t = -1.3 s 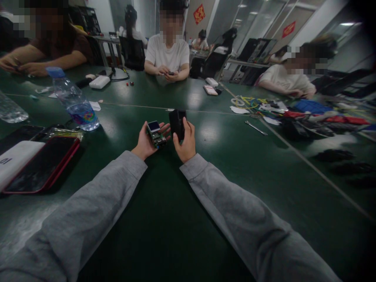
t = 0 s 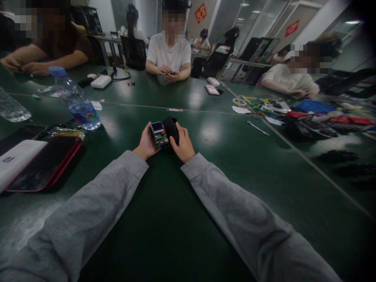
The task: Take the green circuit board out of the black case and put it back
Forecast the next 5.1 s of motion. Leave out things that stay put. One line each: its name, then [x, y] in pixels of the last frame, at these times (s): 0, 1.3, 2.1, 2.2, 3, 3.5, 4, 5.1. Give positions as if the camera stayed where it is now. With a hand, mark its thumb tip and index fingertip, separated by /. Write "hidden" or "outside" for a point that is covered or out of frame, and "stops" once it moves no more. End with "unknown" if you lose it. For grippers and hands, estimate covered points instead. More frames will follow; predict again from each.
black plastic case: [170, 130] [183, 123] [158, 135] [158, 135] [158, 135] [158, 135] [159, 134] [162, 131]
right hand: [170, 138]/[175, 122] [182, 130]/[188, 117] [156, 145]/[161, 126] [154, 147]/[159, 128] [154, 149]/[160, 128] [155, 148]/[160, 128] [157, 146]/[161, 126] [162, 144]/[167, 122]

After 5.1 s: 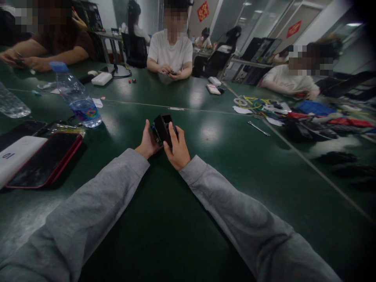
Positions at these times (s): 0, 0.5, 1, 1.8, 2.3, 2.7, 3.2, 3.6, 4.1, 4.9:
black plastic case: [164, 129] [175, 123] [181, 129] [180, 129] [187, 121] [167, 126] [159, 132] [159, 132] [159, 132] [162, 134]
green circuit board with small screen: [156, 135] [161, 132] [162, 133] [162, 133] [162, 133] [158, 135] [160, 128] [160, 128] [161, 128] [159, 135]
right hand: [164, 142]/[170, 121] [173, 136]/[184, 116] [180, 135]/[183, 121] [180, 136]/[182, 124] [184, 131]/[191, 116] [167, 138]/[175, 119] [159, 144]/[162, 127] [158, 145]/[161, 127] [159, 146]/[162, 128] [159, 145]/[169, 126]

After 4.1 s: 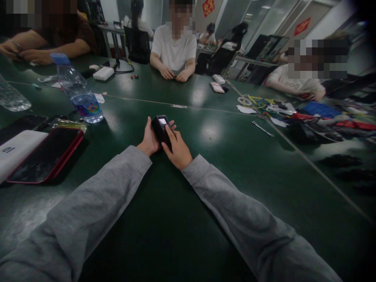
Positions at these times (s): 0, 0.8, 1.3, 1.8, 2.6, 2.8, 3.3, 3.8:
black plastic case: [162, 130] [166, 132] [167, 131] [173, 128] [188, 122] [195, 121] [185, 125] [184, 128]
green circuit board with small screen: [163, 125] [161, 132] [160, 137] [162, 133] [170, 133] [164, 130] [164, 131] [160, 130]
left hand: [150, 116]/[169, 118] [153, 115]/[174, 119] [153, 115]/[174, 121] [154, 116]/[174, 121] [167, 118]/[174, 121] [160, 116]/[172, 119] [157, 117]/[172, 119] [151, 118]/[167, 119]
right hand: [162, 144]/[165, 126] [162, 143]/[172, 123] [166, 140]/[176, 122] [171, 137]/[182, 120] [186, 130]/[196, 117] [192, 127]/[202, 116] [183, 131]/[191, 119] [183, 133]/[188, 121]

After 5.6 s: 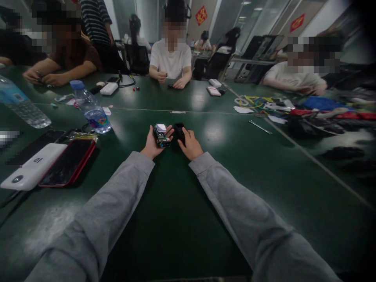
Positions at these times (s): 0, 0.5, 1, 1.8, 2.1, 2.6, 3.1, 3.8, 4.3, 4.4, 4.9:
black plastic case: [179, 132] [198, 120] [184, 125] [183, 125] [183, 126] [181, 126] [164, 134] [173, 129] [161, 137] stops
right hand: [178, 141]/[181, 128] [195, 130]/[209, 116] [183, 138]/[196, 121] [182, 138]/[194, 121] [182, 138]/[195, 121] [181, 138]/[191, 122] [165, 144]/[170, 128] [173, 141]/[182, 124] [161, 147]/[165, 132] stops

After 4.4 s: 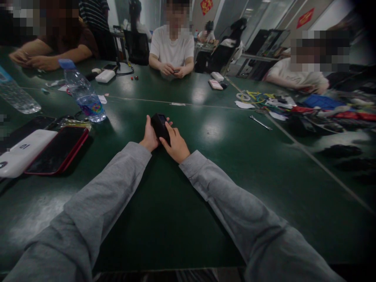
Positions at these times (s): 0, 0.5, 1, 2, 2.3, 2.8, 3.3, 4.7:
black plastic case: [160, 128] [160, 127] [160, 127] [181, 113] [185, 117] [180, 124] [180, 125] [160, 127]
right hand: [160, 138]/[164, 122] [161, 139]/[163, 122] [161, 139]/[164, 121] [179, 127]/[187, 109] [184, 126]/[191, 111] [181, 132]/[184, 119] [181, 131]/[185, 118] [162, 140]/[164, 121]

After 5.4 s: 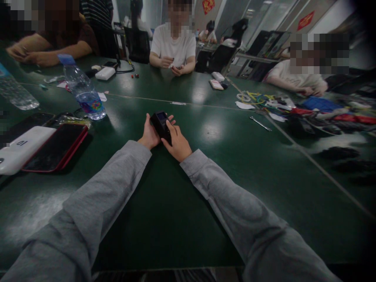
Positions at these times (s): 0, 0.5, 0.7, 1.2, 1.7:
black plastic case: [161, 126] [162, 125] [163, 124] [165, 122] [170, 117]
green circuit board with small screen: [162, 121] [161, 123] [156, 128] [156, 127] [159, 124]
right hand: [162, 139]/[165, 120] [163, 136]/[166, 120] [164, 135]/[167, 119] [166, 134]/[170, 117] [172, 131]/[178, 114]

